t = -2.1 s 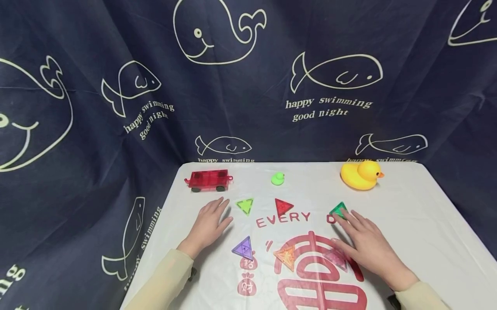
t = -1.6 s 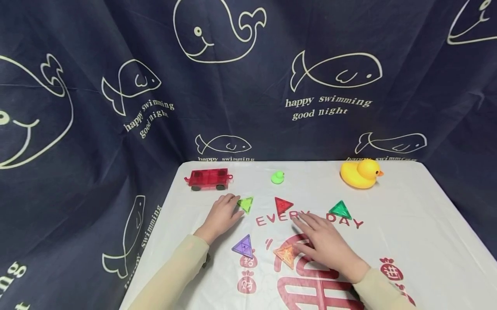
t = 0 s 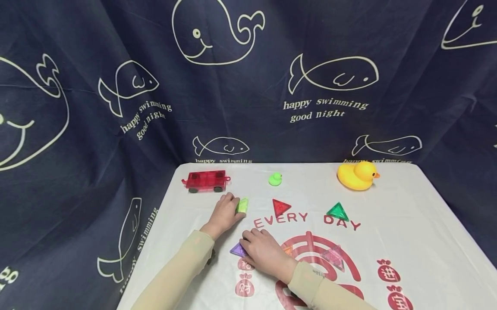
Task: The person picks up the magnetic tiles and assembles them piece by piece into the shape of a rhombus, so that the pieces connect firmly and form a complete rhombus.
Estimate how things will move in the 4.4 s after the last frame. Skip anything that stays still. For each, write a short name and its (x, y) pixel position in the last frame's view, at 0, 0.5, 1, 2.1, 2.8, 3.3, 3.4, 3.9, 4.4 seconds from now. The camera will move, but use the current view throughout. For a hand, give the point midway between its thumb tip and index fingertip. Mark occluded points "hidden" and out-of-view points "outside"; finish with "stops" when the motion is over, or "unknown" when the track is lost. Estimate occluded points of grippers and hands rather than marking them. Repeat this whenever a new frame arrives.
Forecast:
purple triangle tile: (238, 250) (240, 244) (242, 236) (243, 225) (245, 221) stops
left hand: (246, 209) (240, 209) (236, 212) (240, 219) stops
right hand: (246, 251) (247, 245) (249, 238) (249, 227) (250, 222) stops

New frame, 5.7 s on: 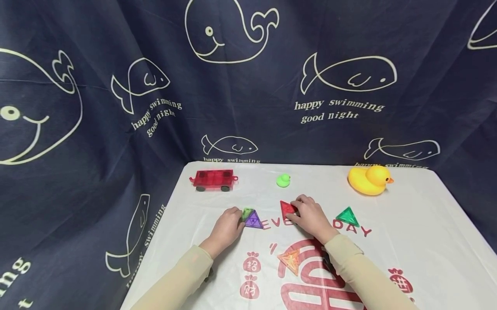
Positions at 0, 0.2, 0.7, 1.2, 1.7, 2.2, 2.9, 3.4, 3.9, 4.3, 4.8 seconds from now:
red triangle tile: (287, 208) (287, 209) (287, 209) (285, 212) (276, 213) (270, 214) (261, 215) (259, 215) stops
right hand: (294, 211) (294, 211) (293, 212) (293, 213) (285, 216) (278, 221) (266, 218) (261, 218) stops

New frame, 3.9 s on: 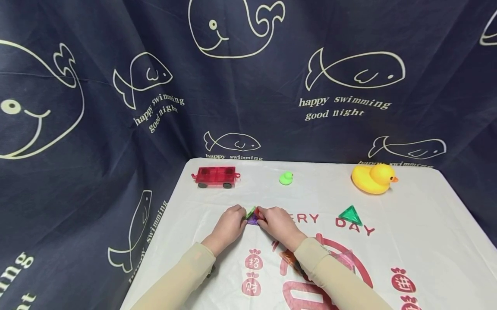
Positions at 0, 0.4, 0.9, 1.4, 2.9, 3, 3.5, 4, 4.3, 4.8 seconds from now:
left hand: (250, 221) (250, 221) (250, 222) (249, 221) (286, 251) (291, 252) (300, 258) (300, 260) (299, 262) (299, 256)
right hand: (262, 217) (262, 218) (265, 218) (278, 216) (353, 217) stops

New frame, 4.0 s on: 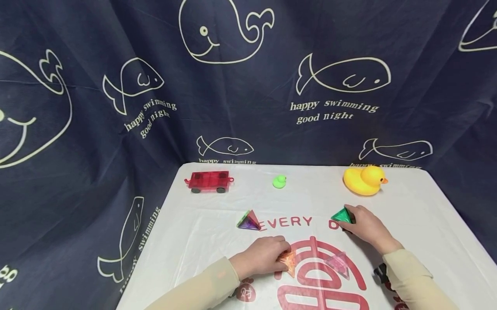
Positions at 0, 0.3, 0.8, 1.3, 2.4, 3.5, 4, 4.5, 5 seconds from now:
dark green triangle tile: (342, 216) (342, 216) (342, 215) (341, 217) (336, 221) (314, 228) (305, 231) (295, 233) (291, 232)
orange triangle tile: (289, 260) (289, 261) (289, 259) (288, 255) (285, 243) (284, 234) (284, 231) (284, 229) (284, 227)
left hand: (294, 262) (293, 264) (293, 259) (291, 255) (285, 245) (284, 240) (285, 236) stops
right hand: (349, 217) (348, 216) (348, 218) (347, 218) (341, 223) (318, 230) (309, 231) (298, 233) (294, 233)

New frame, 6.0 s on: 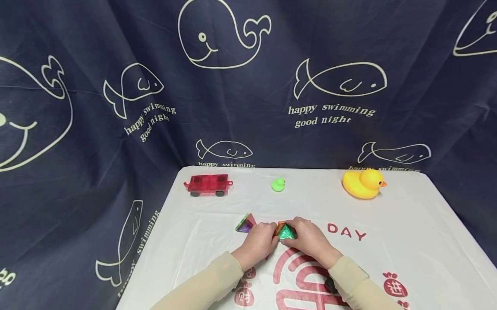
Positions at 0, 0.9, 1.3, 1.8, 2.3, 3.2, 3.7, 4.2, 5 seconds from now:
pink triangle tile: (337, 267) (337, 267) (337, 267) (337, 267) (337, 267) (337, 265) (329, 255) (321, 244) (316, 238)
right hand: (288, 235) (289, 235) (292, 235) (312, 242) (338, 264) (341, 270) (335, 260) (327, 248) (323, 241)

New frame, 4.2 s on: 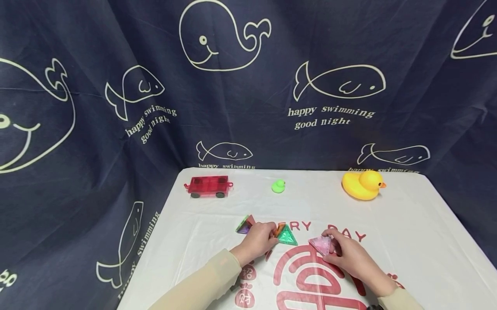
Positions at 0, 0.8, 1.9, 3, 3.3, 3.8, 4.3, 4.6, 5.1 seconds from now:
pink triangle tile: (322, 245) (317, 240) (314, 234) (309, 232) (305, 232) (296, 231) stops
right hand: (327, 249) (323, 242) (319, 237) (309, 236) (305, 235) (299, 235) (295, 235) stops

